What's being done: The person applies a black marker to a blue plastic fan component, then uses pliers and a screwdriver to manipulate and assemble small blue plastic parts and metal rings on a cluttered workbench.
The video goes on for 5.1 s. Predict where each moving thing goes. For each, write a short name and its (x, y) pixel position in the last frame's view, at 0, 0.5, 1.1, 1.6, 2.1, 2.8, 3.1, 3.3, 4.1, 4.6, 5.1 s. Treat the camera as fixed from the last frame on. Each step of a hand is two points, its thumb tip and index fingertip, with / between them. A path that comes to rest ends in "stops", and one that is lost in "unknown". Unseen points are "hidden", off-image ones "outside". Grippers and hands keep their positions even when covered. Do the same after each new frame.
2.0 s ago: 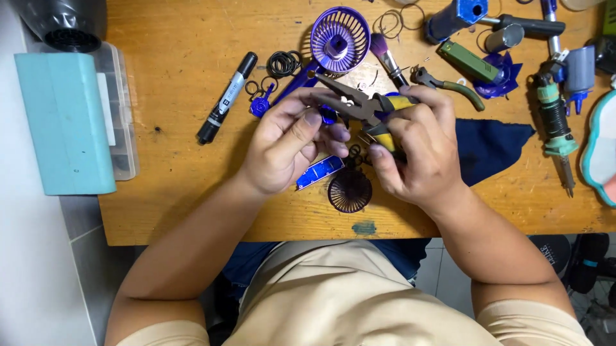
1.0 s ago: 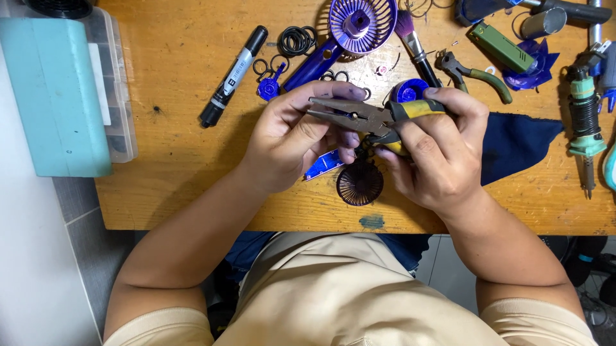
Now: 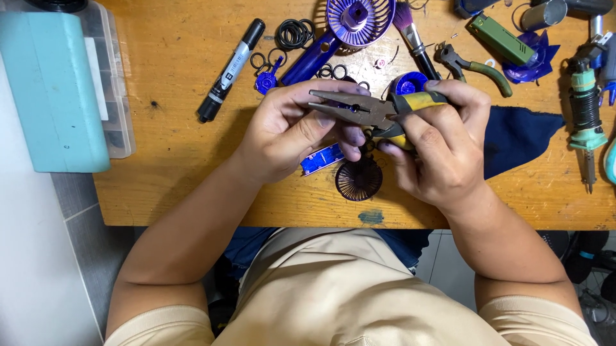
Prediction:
left hand: (335, 120)/(360, 93) (330, 121)/(357, 98) (332, 115)/(361, 101) (334, 117)/(355, 92) (334, 118)/(356, 93) (335, 118)/(358, 94) (335, 115)/(359, 86) (339, 112)/(355, 85) (351, 122)/(351, 85) stops

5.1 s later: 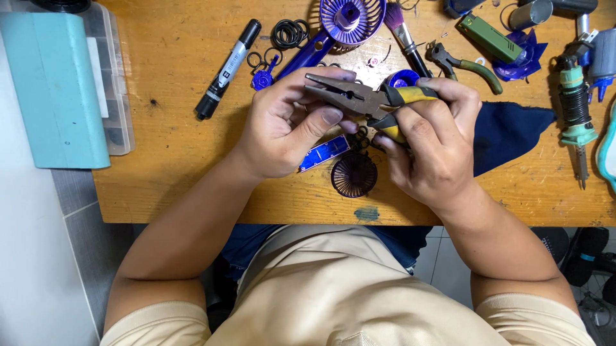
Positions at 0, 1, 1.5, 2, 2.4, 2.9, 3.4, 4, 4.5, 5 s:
yellow-handled long-nose pliers: (380, 106) (379, 106) (378, 108) (376, 111) (379, 116) (377, 119) (379, 117) (377, 116) (376, 115) (380, 119)
small blue motor housing: (339, 93) (339, 97) (338, 99) (341, 105) (343, 106) (341, 107) (351, 106) (347, 104) (344, 104) (346, 109)
left hand: (342, 114)/(349, 76) (338, 112)/(347, 81) (337, 111)/(349, 84) (349, 114)/(352, 107) (351, 112)/(354, 109) (350, 113)/(354, 106) (363, 125)/(355, 95) (347, 115)/(349, 100) (343, 112)/(348, 100) (345, 118)/(351, 106)
right hand: (381, 137)/(399, 117) (377, 142)/(394, 120) (378, 140)/(396, 118) (383, 137)/(384, 92) (392, 140)/(387, 102) (389, 144)/(385, 108) (377, 135)/(367, 116) (386, 138)/(375, 104) (386, 134)/(376, 98) (392, 140)/(382, 104)

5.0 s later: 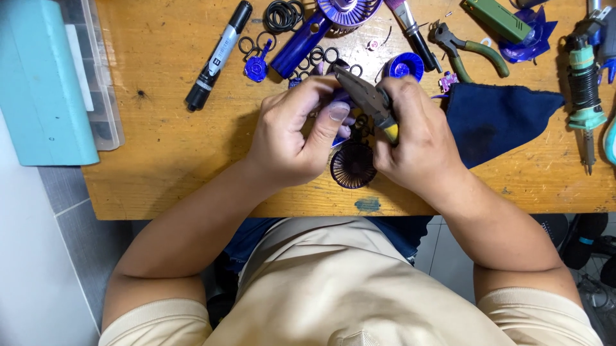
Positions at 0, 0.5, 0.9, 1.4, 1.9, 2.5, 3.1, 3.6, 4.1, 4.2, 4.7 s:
yellow-handled long-nose pliers: (378, 107) (376, 104) (374, 99) (372, 97) (374, 101) (373, 93) (376, 94) (377, 100) stops
left hand: (341, 106)/(348, 94) (340, 99)/(348, 98) (336, 94)/(352, 89) (336, 91)/(354, 95) (332, 88)/(354, 101) (342, 94)/(344, 77) (345, 97)/(349, 86) (349, 103)/(354, 91) (339, 94)/(347, 96) (340, 93)/(349, 88) (337, 92)/(348, 103)
right hand: (392, 128)/(380, 91) (390, 130)/(378, 93) (382, 118)/(374, 84) (384, 116)/(376, 84) (387, 126)/(377, 86) (375, 109)/(369, 77) (385, 118)/(374, 77) (391, 125)/(381, 80) (381, 106)/(373, 84) stops

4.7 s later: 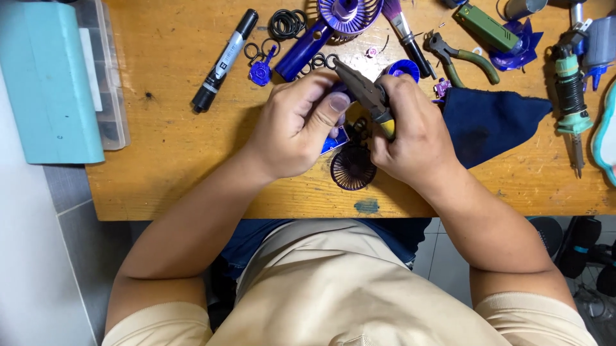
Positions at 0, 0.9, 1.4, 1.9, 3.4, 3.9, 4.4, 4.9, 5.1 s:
yellow-handled long-nose pliers: (377, 103) (413, 83) (386, 99) (378, 104) (430, 70) (479, 141) (470, 141) (475, 131) (475, 131)
small blue motor housing: (342, 91) (344, 88) (349, 94) (346, 98) (347, 77) (324, 69) (343, 83) (362, 93) (367, 99)
left hand: (340, 93)/(350, 104) (336, 94)/(360, 94) (339, 96)/(359, 107) (341, 102)/(363, 108) (341, 100)/(356, 71) (312, 71)/(346, 80) (334, 82)/(345, 93) (362, 108)/(363, 93) (367, 114)/(366, 92)
right hand: (381, 110)/(374, 85) (393, 101)/(399, 62) (388, 108)/(395, 58) (364, 119)/(399, 116) (435, 84)/(434, 107) (475, 152)/(487, 167) (458, 141)/(481, 139) (375, 93)/(378, 91) (379, 95)/(382, 100)

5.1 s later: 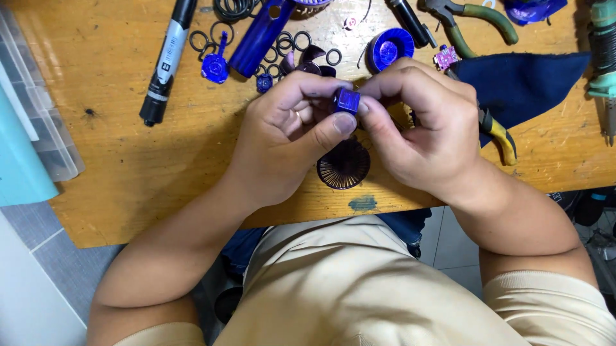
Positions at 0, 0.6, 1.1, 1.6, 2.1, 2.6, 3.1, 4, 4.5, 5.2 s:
small blue motor housing: (346, 101) (301, 79) (307, 81) (324, 84) (336, 102) (333, 99) (315, 81) (304, 75) (209, 40) (272, 73)
metal tweezers: (370, 116) (370, 116) (370, 116) (370, 116) (370, 116) (370, 116) (370, 116) (418, 100) (360, 73) (388, 96)
gray precision screwdriver: (435, 164) (435, 164) (435, 164) (435, 164) (435, 164) (435, 164) (435, 164) (435, 164) (442, 161) (452, 156)
left hand: (348, 121)/(345, 89) (300, 101)/(308, 66) (307, 100)/(314, 67) (325, 102)/(324, 63) (340, 117)/(330, 83) (336, 121)/(331, 81) (323, 106)/(319, 67) (294, 87)/(312, 51) (200, 46)/(205, 19) (271, 82)/(277, 51)
right hand: (360, 97)/(366, 100) (369, 71)/(381, 69) (374, 77)/(371, 66) (394, 88)/(389, 57) (383, 124)/(399, 69) (351, 131)/(378, 63) (359, 112)/(382, 79) (428, 102)/(448, 84) (372, 88)/(370, 69) (444, 160)/(450, 142)

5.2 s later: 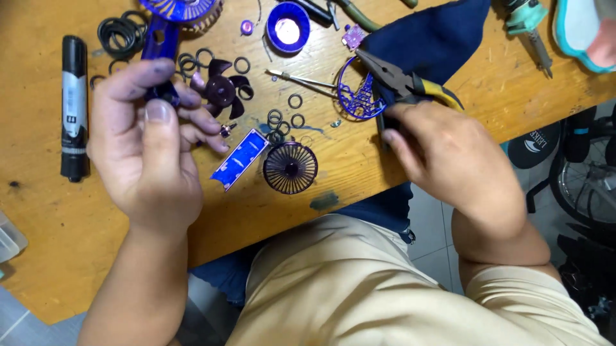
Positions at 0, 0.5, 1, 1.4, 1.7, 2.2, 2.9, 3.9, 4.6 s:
small blue motor housing: (162, 94) (182, 99) (203, 105) (190, 103) (199, 91) (217, 101) (237, 113) (231, 104) (228, 102)
gray precision screwdriver: (388, 130) (398, 141) (407, 141) (409, 68) (371, 93) (341, 124) (355, 75) (360, 87) (347, 92)
purple ornamental ring grille: (362, 88) (372, 111) (381, 79) (301, 93) (301, 93) (301, 93) (301, 93) (301, 93) hidden
left hand: (160, 104)/(163, 72) (184, 110)/(190, 79) (207, 116)/(219, 85) (183, 118)/(193, 82) (195, 108)/(205, 69) (219, 118)/(218, 78) (235, 128)/(250, 87) (228, 117)/(240, 79) (235, 117)/(244, 81)
right hand: (386, 136)/(387, 116) (406, 158)/(405, 139) (432, 153)/(426, 155) (483, 98)/(452, 48) (405, 111)/(400, 74) (343, 135)/(360, 120) (354, 83)/(372, 56) (345, 85)/(375, 71) (322, 103)/(349, 72)

